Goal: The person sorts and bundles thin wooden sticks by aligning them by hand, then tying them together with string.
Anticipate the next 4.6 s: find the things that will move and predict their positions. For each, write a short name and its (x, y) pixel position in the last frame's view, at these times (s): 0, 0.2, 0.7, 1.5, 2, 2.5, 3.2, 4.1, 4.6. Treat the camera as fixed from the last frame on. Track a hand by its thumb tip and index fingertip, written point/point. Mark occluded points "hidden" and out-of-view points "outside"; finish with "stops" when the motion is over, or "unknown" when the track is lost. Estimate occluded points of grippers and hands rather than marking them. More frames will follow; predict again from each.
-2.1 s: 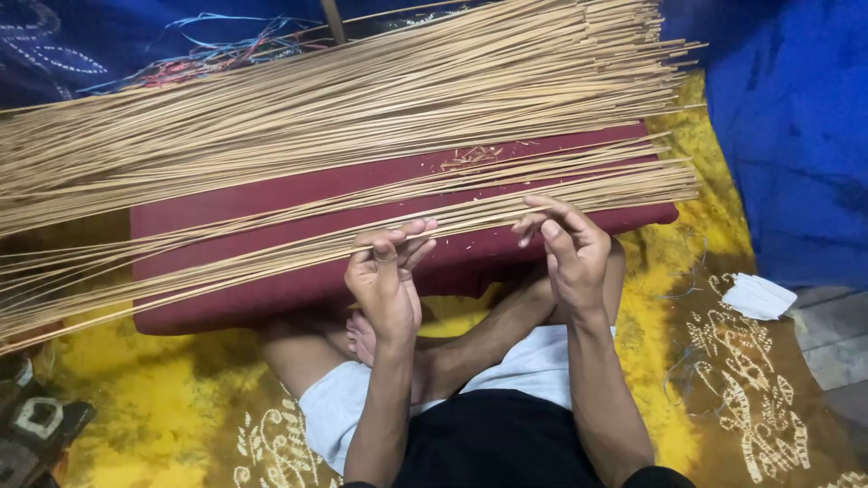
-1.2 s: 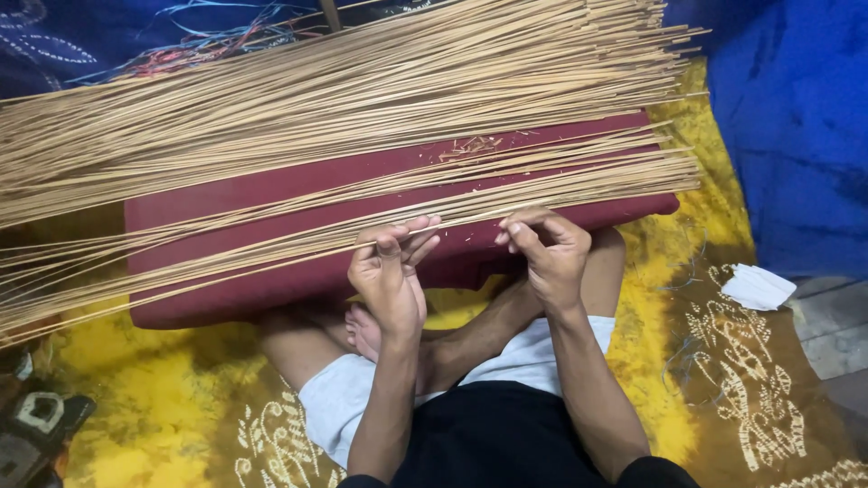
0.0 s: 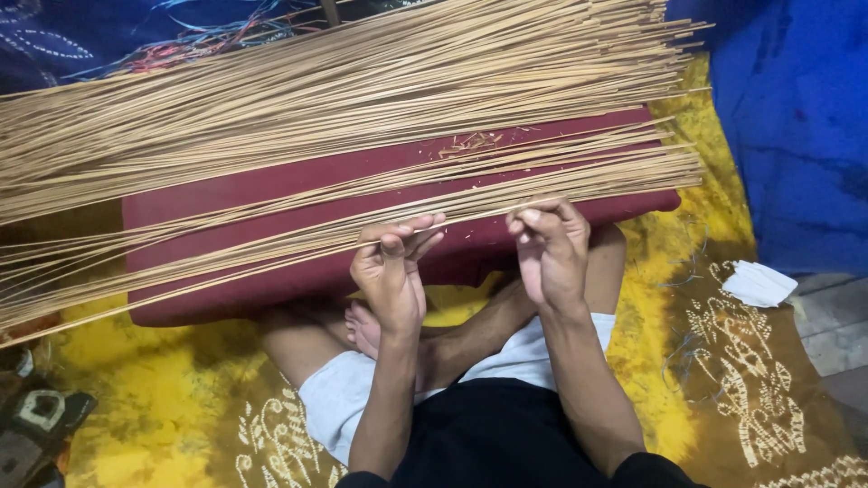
single thin wooden stick: (278, 262) (278, 261) (277, 261) (276, 263) (277, 263) (276, 247) (277, 253) (268, 253) (310, 229)
left hand: (382, 236)/(405, 234) (379, 234)/(402, 232) (379, 233)/(400, 233) (375, 239)/(397, 238) (367, 244)/(390, 241) (344, 224)/(366, 222) (367, 234)/(391, 235) (413, 225)/(426, 221) (342, 223)/(372, 215)
right hand: (526, 211)/(531, 212) (503, 230)/(506, 224) (545, 203)/(524, 208) (539, 202)/(525, 215) (531, 212)/(519, 230) (509, 223)/(498, 227) (543, 192)/(521, 221) (506, 215)/(488, 222) (577, 175)/(575, 179)

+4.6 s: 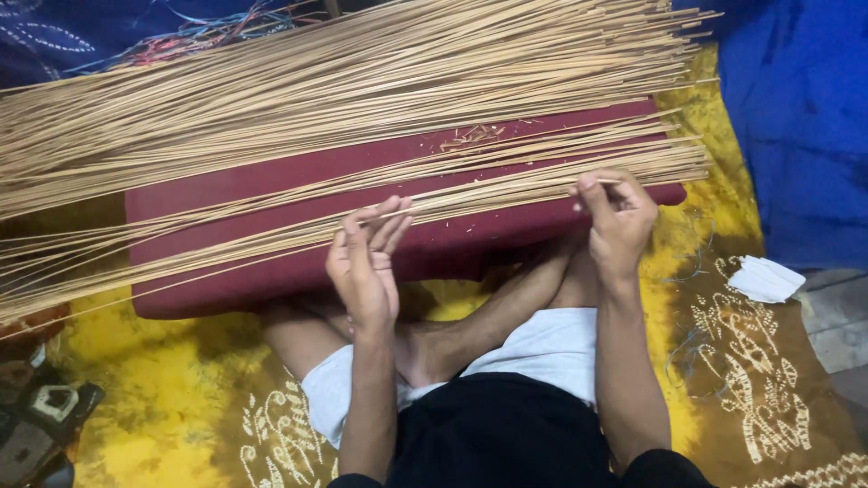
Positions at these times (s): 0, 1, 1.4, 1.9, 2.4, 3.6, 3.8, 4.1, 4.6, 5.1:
small bundle of thin wooden sticks: (353, 182) (361, 179) (359, 180) (357, 186) (353, 177) (368, 163) (364, 167) (357, 165) (348, 178) (339, 178)
left hand: (344, 221)/(374, 213) (242, 212)/(253, 234) (256, 209)/(246, 201) (340, 199)/(334, 184) (336, 188)/(332, 183) (447, 159)/(417, 152) (437, 154)/(406, 156) (452, 160)/(420, 153) (483, 162)/(452, 149) (492, 163)/(475, 152)
right hand: (582, 172)/(580, 176) (643, 122)/(666, 126) (646, 122)/(669, 120) (540, 160)/(536, 136) (539, 151)/(533, 139) (635, 111)/(628, 113) (634, 120)/(659, 68) (733, 60)/(637, 66) (738, 59)/(644, 55) (528, 148)/(541, 140)

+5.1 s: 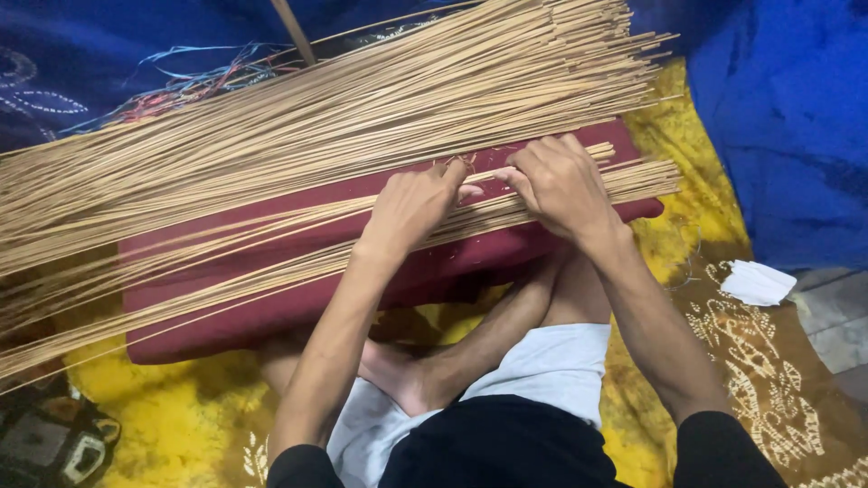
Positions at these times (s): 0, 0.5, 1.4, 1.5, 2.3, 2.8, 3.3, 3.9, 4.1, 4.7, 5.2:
small bundle of thin wooden sticks: (319, 214) (357, 212) (370, 205) (372, 205) (356, 216) (336, 210) (343, 216) (360, 216) (377, 209) (333, 233) (332, 227)
left hand: (468, 188)/(451, 179) (360, 218)/(343, 217) (380, 206)/(365, 211) (378, 208)/(364, 212) (431, 206)/(415, 199) (456, 185)/(440, 180) (479, 189)/(453, 173) (472, 200)/(459, 193) (409, 212)/(388, 208) (457, 203)/(439, 202) (450, 203)/(433, 202)
right hand: (499, 173)/(513, 164) (569, 132)/(594, 164) (493, 183)/(516, 175) (489, 188)/(518, 177) (497, 167)/(540, 177) (564, 116)/(583, 146) (697, 87)/(579, 99) (558, 147)/(591, 174) (592, 137)/(622, 175) (534, 151)/(558, 181) (696, 83)/(597, 74)

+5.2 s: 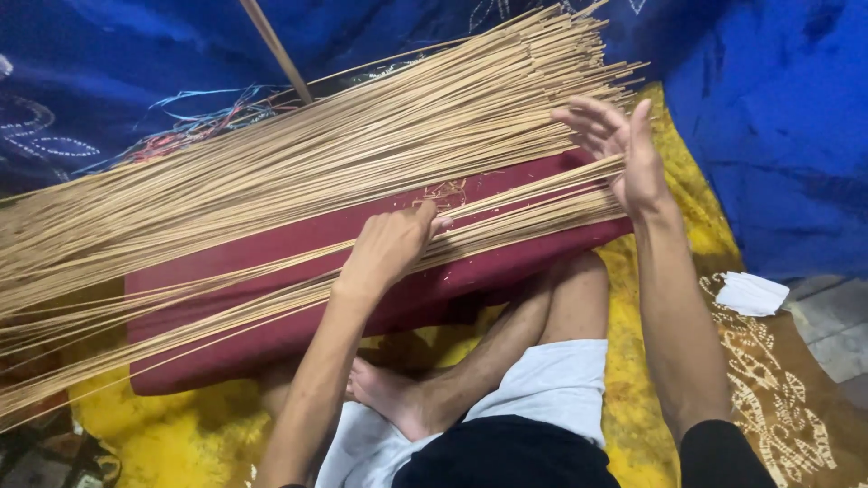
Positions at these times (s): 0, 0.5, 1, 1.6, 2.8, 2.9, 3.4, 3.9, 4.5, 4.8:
left hand: (440, 223)/(425, 222) (435, 228)/(418, 219) (358, 233)/(357, 234) (359, 234)/(355, 234) (354, 231)/(352, 228) (355, 231)/(354, 227) (361, 229)/(360, 228) stops
right hand: (659, 102)/(571, 97) (496, 197)/(492, 194) (510, 192)/(517, 186) (510, 196)/(512, 189) (510, 188)/(506, 184) stops

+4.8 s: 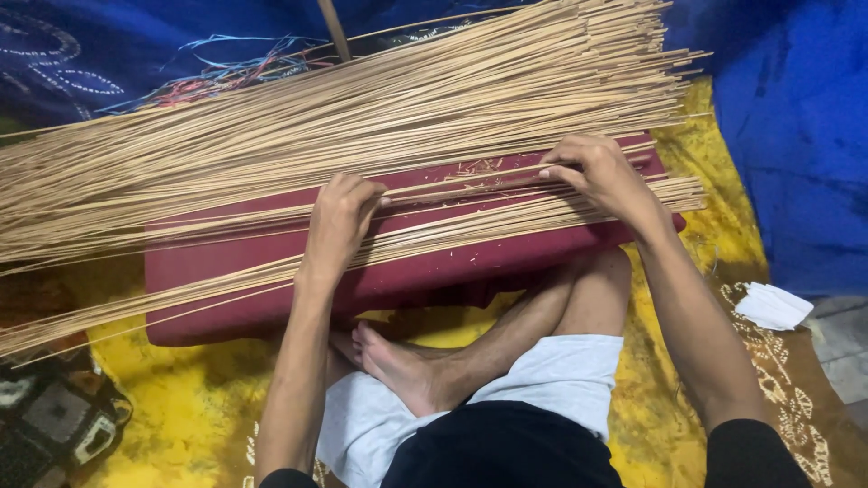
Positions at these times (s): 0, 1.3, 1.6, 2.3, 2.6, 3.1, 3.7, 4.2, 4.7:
single thin wooden stick: hidden hidden hidden hidden hidden (408, 148) (523, 144) (606, 192) (643, 209)
left hand: (384, 199)/(387, 197) (381, 197)/(381, 197) (381, 195)/(384, 194) (384, 207)/(386, 201) (376, 190)/(378, 190) (370, 181)/(369, 183) (328, 170)/(357, 167) (254, 230)/(289, 220) (284, 258)/(317, 249)
right hand: (547, 175)/(544, 166) (546, 173)/(545, 169) (548, 174)/(547, 166) (545, 176)/(542, 167) (536, 146)/(532, 135) (532, 119)/(532, 110) (571, 119)/(560, 122) (682, 166)/(661, 161) (645, 191)/(634, 178)

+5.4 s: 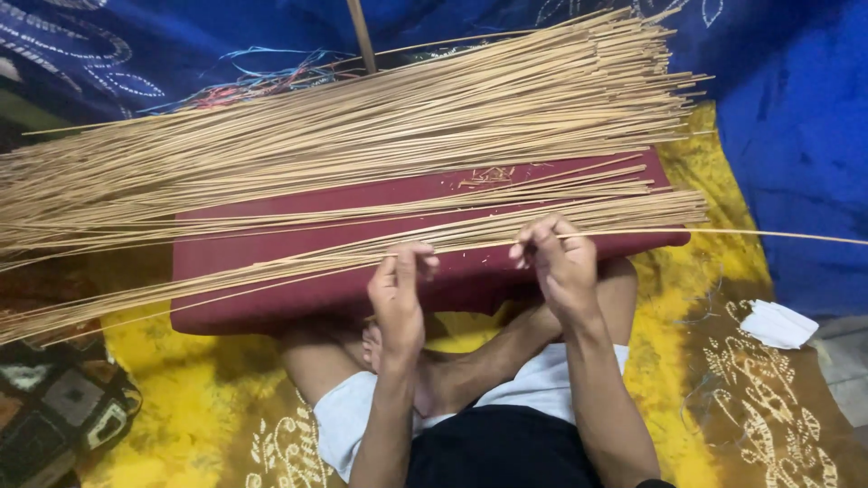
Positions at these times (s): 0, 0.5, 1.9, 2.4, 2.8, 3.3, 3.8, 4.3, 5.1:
single thin wooden stick: (658, 230) (650, 233) (633, 237) (609, 248) (597, 249) (584, 256) (590, 254) (573, 265) (557, 257)
left hand: (404, 246)/(433, 250) (410, 251)/(439, 250) (432, 263)/(448, 265) (441, 265)/(455, 266) (414, 263)/(440, 262) (430, 264)/(444, 266) (440, 265)/(456, 269) (434, 266)/(441, 270) (436, 263)/(448, 266)
right hand: (540, 224)/(526, 237) (515, 229)/(500, 244) (496, 245)/(484, 261) (479, 254)/(468, 267) (482, 256)/(476, 262) (457, 276)/(458, 266) (478, 252)/(466, 289) (464, 267)/(448, 271) (476, 261)/(468, 262)

